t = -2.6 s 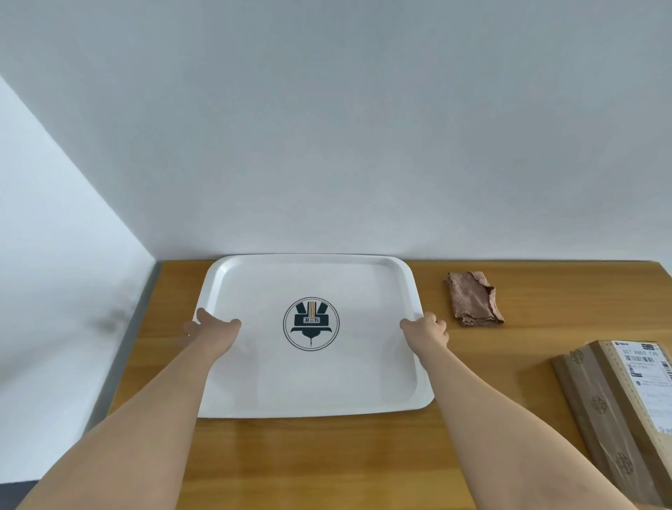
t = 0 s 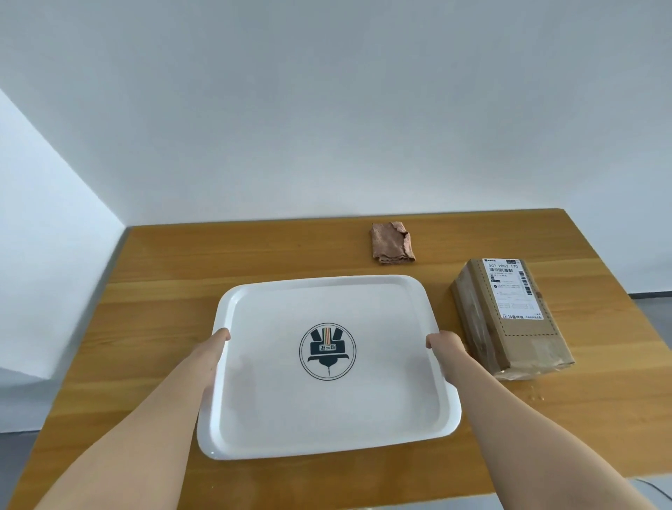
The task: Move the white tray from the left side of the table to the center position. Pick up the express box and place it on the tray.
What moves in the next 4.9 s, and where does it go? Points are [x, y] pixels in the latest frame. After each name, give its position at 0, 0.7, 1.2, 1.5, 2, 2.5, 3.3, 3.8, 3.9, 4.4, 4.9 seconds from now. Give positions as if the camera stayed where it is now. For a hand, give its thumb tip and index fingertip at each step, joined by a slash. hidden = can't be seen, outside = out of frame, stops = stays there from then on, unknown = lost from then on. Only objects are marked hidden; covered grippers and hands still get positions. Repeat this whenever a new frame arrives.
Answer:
cardboard express box: [511, 318] [511, 318] [511, 318] [511, 318] [511, 318] [511, 318] [500, 317] [504, 302] [504, 294] [518, 272] [543, 263]
left hand: [231, 339]/[227, 350] [232, 331]/[234, 349] [233, 332]/[233, 347] [252, 305]/[239, 313] [358, 264]/[347, 268] [464, 292]/[440, 292] [514, 315]/[484, 312] [519, 301]/[491, 294] [521, 293]/[492, 288] [552, 266]/[506, 258] [592, 234]/[549, 233]
right hand: [429, 343]/[429, 342] [426, 341]/[425, 344] [424, 337]/[425, 341] [419, 323]/[434, 321] [471, 292]/[461, 294] [533, 296]/[535, 289] [532, 304]/[518, 314] [539, 288]/[520, 298] [542, 279]/[521, 291] [564, 263]/[539, 278] [597, 259]/[575, 277]

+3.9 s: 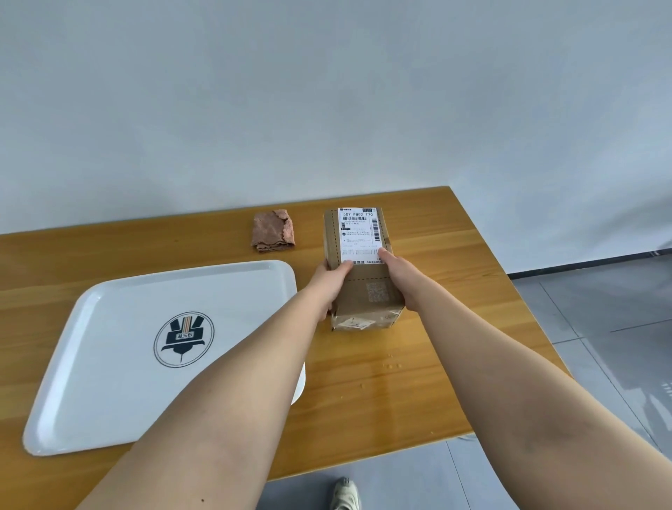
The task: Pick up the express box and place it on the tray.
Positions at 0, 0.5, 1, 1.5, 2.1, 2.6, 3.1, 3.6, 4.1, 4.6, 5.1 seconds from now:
cardboard express box: [361, 267] [361, 243] [374, 230] [378, 228] [353, 215] [349, 210] [303, 224] [198, 229] [115, 262] [103, 305] [103, 328]
left hand: [349, 260]/[337, 260] [358, 228]/[336, 227] [365, 189]/[354, 197] [334, 168]/[327, 195] [297, 154]/[308, 182] [295, 148]/[312, 188] [259, 148]/[272, 222] [154, 191]/[172, 231] [61, 238]/[83, 265] [58, 273]/[82, 304] [76, 299]/[88, 317]
right hand: [378, 246]/[373, 261] [385, 227]/[374, 245] [411, 219]/[398, 240] [398, 184]/[392, 224] [373, 172]/[355, 214] [358, 159]/[355, 207] [301, 177]/[316, 204] [189, 180]/[217, 210] [124, 222]/[158, 245] [112, 276]/[126, 291] [95, 304]/[128, 313]

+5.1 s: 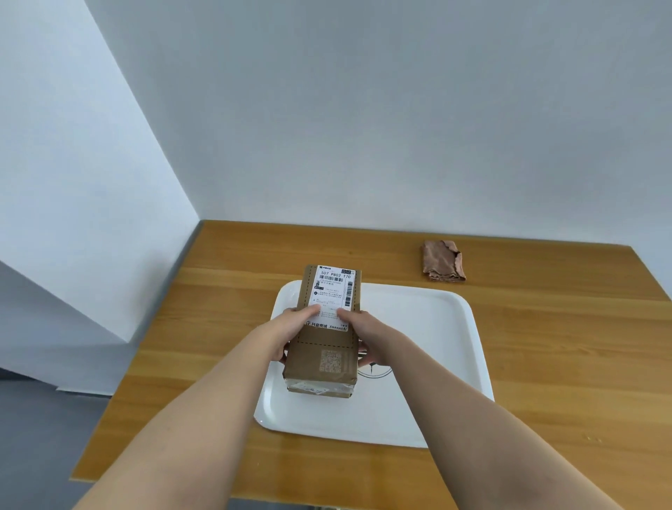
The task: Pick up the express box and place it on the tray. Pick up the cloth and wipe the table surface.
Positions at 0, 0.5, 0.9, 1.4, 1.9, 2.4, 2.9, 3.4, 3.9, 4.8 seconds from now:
cardboard express box: [324, 330] [311, 332] [308, 333] [307, 334] stops
left hand: [320, 303]/[314, 318] [309, 310]/[312, 327] [305, 311]/[306, 329] [307, 300]/[290, 306] [352, 267]/[360, 262] [457, 330]/[466, 332] [488, 327]/[483, 328] [482, 292]/[469, 292] [493, 275]/[489, 275] [464, 239]/[471, 241]
right hand: [333, 310]/[339, 320] [326, 315]/[339, 320] [322, 314]/[338, 320] [328, 302]/[344, 316] [409, 308]/[404, 322] [504, 342]/[486, 342] [527, 334]/[513, 337] [508, 301]/[496, 306] [518, 276]/[507, 280] [483, 242]/[478, 243]

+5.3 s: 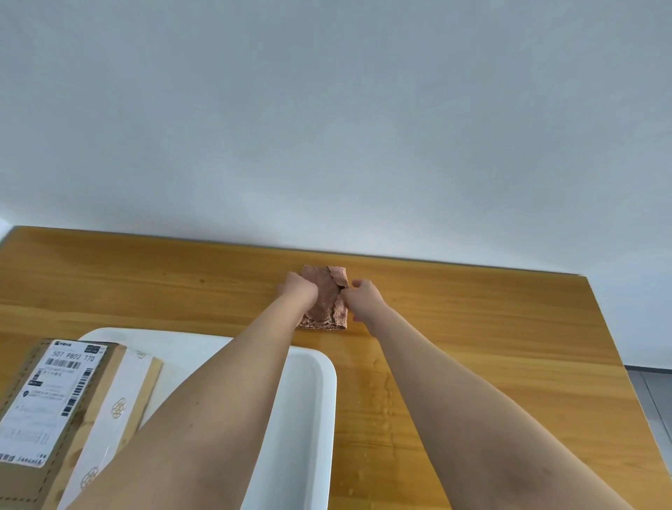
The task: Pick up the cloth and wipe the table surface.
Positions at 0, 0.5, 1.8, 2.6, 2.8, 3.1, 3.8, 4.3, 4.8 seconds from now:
pinkish-brown cloth: [324, 298] [328, 300] [474, 371] [396, 360] [389, 384] [412, 361] [383, 418] [397, 358] [378, 416]
left hand: [308, 292]/[303, 281] [324, 289]/[322, 297] [430, 356]/[432, 360] [346, 379]/[343, 366] [345, 377]/[341, 364] [343, 380]/[346, 368] [335, 380]/[334, 368] [323, 386]/[320, 384] [324, 386]/[319, 384]
right hand: [346, 295]/[354, 283] [336, 292]/[337, 293] [462, 360]/[456, 334] [409, 359]/[392, 337] [408, 374]/[376, 364] [432, 360]/[405, 345] [399, 405]/[368, 402] [420, 361]/[401, 339] [394, 396]/[361, 402]

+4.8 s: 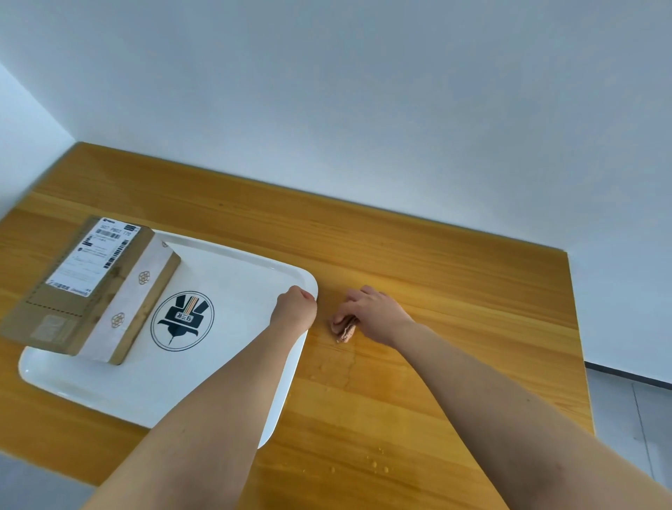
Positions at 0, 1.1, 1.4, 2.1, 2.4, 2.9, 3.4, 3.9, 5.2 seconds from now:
pinkish-brown cloth: [345, 327] [344, 337] [341, 313] [337, 330] [318, 346] [319, 387] [318, 364] [305, 361] [294, 431]
left hand: [305, 295]/[302, 297] [300, 296]/[301, 296] [297, 296]/[297, 297] [296, 303]/[297, 304] [293, 304]/[293, 305] [298, 340]/[283, 325] [298, 352]/[281, 328] [289, 339]/[281, 314] [283, 351]/[273, 337]
right hand: [361, 311]/[333, 313] [357, 318]/[329, 323] [354, 306]/[337, 295] [353, 320]/[329, 313] [332, 337]/[315, 326] [335, 377]/[310, 373] [333, 355]/[317, 341] [321, 383]/[307, 363] [313, 426]/[293, 423]

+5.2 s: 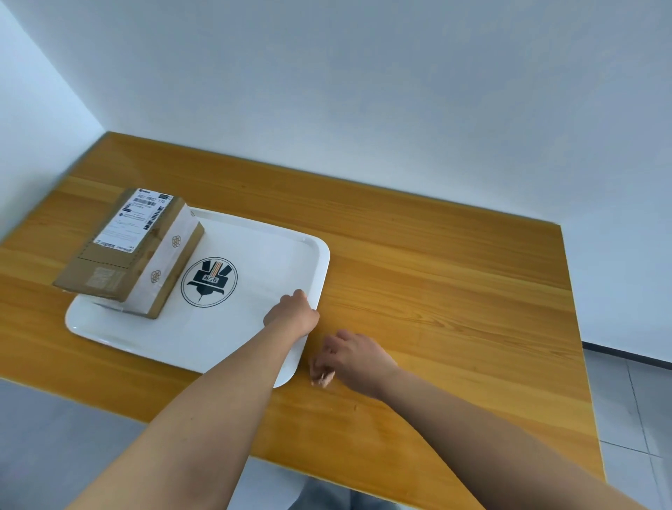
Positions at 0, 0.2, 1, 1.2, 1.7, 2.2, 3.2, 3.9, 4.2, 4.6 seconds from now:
pinkish-brown cloth: [322, 373] [328, 352] [316, 393] [336, 416] [338, 378] [389, 370] [377, 391] [396, 354] [399, 375] [404, 333]
left hand: [310, 306]/[299, 296] [304, 321]/[295, 310] [314, 327]/[304, 311] [322, 325]/[311, 310] [330, 324]/[317, 307] [348, 323]/[339, 303] [368, 339]/[364, 317] [356, 330]/[357, 303] [351, 320]/[355, 297] [349, 319]/[349, 295]
right hand: [339, 369]/[321, 366] [349, 382]/[335, 363] [334, 394]/[309, 383] [353, 419]/[329, 408] [366, 414]/[343, 383] [410, 417]/[393, 375] [393, 432]/[382, 393] [403, 389]/[404, 350] [420, 414]/[403, 369] [415, 351]/[417, 318]

